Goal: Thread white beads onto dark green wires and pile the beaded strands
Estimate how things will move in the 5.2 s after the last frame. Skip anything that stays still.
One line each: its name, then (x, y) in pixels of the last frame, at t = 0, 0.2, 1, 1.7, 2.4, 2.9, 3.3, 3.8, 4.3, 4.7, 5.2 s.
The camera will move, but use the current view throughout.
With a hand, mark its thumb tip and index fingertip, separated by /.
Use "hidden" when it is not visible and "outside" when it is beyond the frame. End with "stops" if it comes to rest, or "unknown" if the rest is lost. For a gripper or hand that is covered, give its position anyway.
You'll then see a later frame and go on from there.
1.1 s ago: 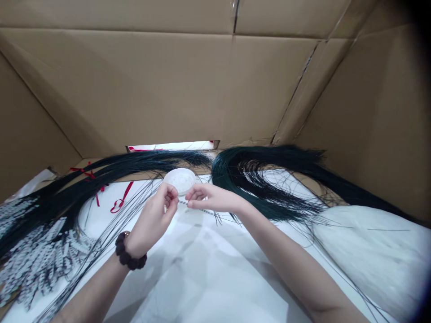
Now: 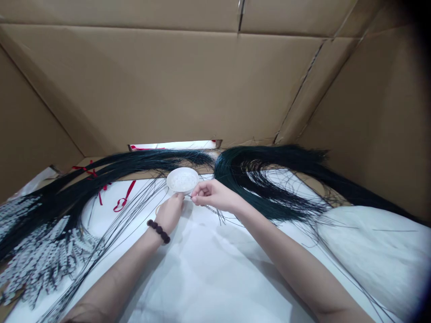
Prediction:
left hand: (184, 202)/(188, 203) (185, 202)/(189, 203) (187, 196)/(187, 197) (192, 199)/(192, 199) (192, 199)/(194, 199) (192, 201)/(194, 200) (191, 200)/(192, 200) (191, 199)/(192, 198) (190, 202)/(192, 199) (187, 201)/(189, 198) (184, 199)/(189, 199)
right hand: (191, 202)/(194, 200) (192, 202)/(194, 200) (197, 203)/(198, 202) (196, 202)/(198, 205) (197, 204)/(198, 206) (196, 203)/(199, 207) (197, 206)/(199, 209) (196, 205)/(198, 208) (194, 203)/(197, 206) (190, 201)/(191, 204) (186, 204)/(187, 203)

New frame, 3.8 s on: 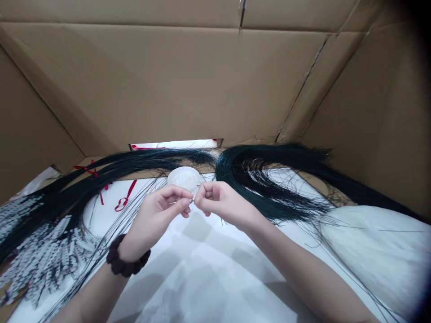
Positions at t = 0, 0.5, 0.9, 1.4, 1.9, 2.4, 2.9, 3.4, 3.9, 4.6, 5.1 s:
left hand: (192, 199)/(193, 198) (191, 202)/(193, 199) (188, 201)/(190, 198) (185, 199)/(190, 199) (183, 196)/(181, 195) (188, 207)/(191, 207) (190, 205)/(192, 210) (190, 194)/(194, 205) (189, 197)/(191, 207) stops
right hand: (198, 205)/(199, 208) (196, 203)/(198, 206) (191, 201)/(192, 204) (187, 204)/(188, 203) (190, 203)/(190, 200) (195, 198)/(194, 197) (196, 203)/(193, 200) (194, 200)/(194, 203) (195, 201)/(195, 206) stops

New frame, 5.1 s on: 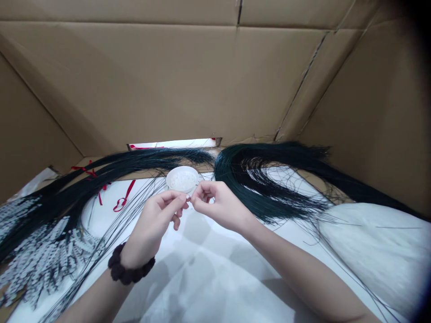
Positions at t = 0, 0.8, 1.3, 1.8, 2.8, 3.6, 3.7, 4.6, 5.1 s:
small bunch of dark green wires with white beads: (207, 200) (208, 200) (208, 200) (208, 200) (208, 202) (205, 201) (205, 201) (214, 206) (213, 206)
right hand: (194, 202)/(195, 206) (194, 201)/(195, 206) (195, 201)/(195, 206) (196, 200)/(194, 206) (195, 204)/(194, 210) (186, 204)/(189, 201) (186, 203)/(187, 202) (193, 196)/(196, 196) (192, 199)/(194, 201)

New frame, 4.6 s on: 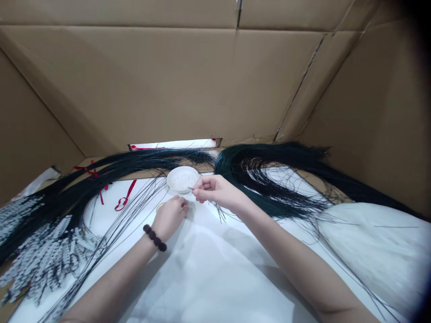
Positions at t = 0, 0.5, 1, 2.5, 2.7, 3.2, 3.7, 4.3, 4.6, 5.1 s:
left hand: (187, 205)/(190, 206) (191, 205)/(194, 209) (187, 193)/(190, 192) (187, 197)/(188, 193) (187, 198)/(187, 192) (187, 197)/(187, 192) (187, 197)/(188, 193) (188, 198)/(189, 195) (188, 198)/(189, 195) (188, 198)/(186, 194)
right hand: (194, 194)/(197, 195) (192, 198)/(194, 200) (198, 202)/(198, 204) stops

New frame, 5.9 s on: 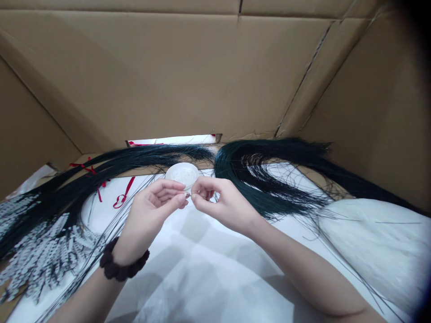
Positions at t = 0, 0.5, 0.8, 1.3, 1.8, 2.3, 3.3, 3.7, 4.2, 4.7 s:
left hand: (187, 195)/(184, 189) (187, 196)/(184, 189) (187, 200)/(188, 193) (187, 200)/(189, 196) (182, 196)/(185, 191) (189, 178)/(189, 179) (189, 182)/(193, 184) (159, 167)/(163, 167) (177, 177)/(182, 176) (180, 183)/(187, 181)
right hand: (196, 199)/(197, 204) (196, 200)/(197, 206) (196, 202)/(196, 208) (189, 198)/(193, 205) (185, 200)/(186, 201) (199, 179)/(201, 183) (200, 181)/(204, 182) (185, 182)/(189, 183) (186, 190)/(193, 191) (187, 191)/(193, 193)

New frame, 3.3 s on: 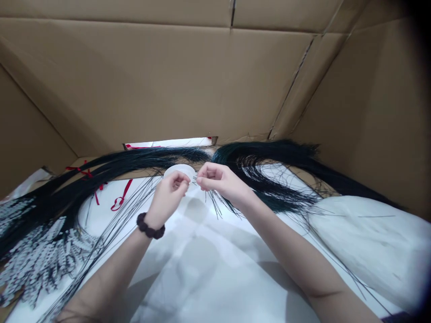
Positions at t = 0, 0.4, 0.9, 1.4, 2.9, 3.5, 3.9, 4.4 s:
small bunch of dark green wires with white beads: (212, 195) (203, 194) (205, 198) (205, 200) (207, 196) (208, 197) stops
left hand: (187, 183)/(191, 185) (159, 169)/(163, 168) (176, 177)/(181, 176) (179, 182)/(185, 181) (181, 187)/(187, 184) (182, 189)/(187, 187) (183, 191)/(189, 187) (184, 191)/(190, 188)
right hand: (197, 181)/(201, 183) (183, 182)/(187, 183) (185, 189)/(191, 190) (185, 190)/(191, 192) (192, 193)/(194, 200) (193, 195)/(195, 200) (196, 197)/(195, 203) (198, 198)/(198, 203)

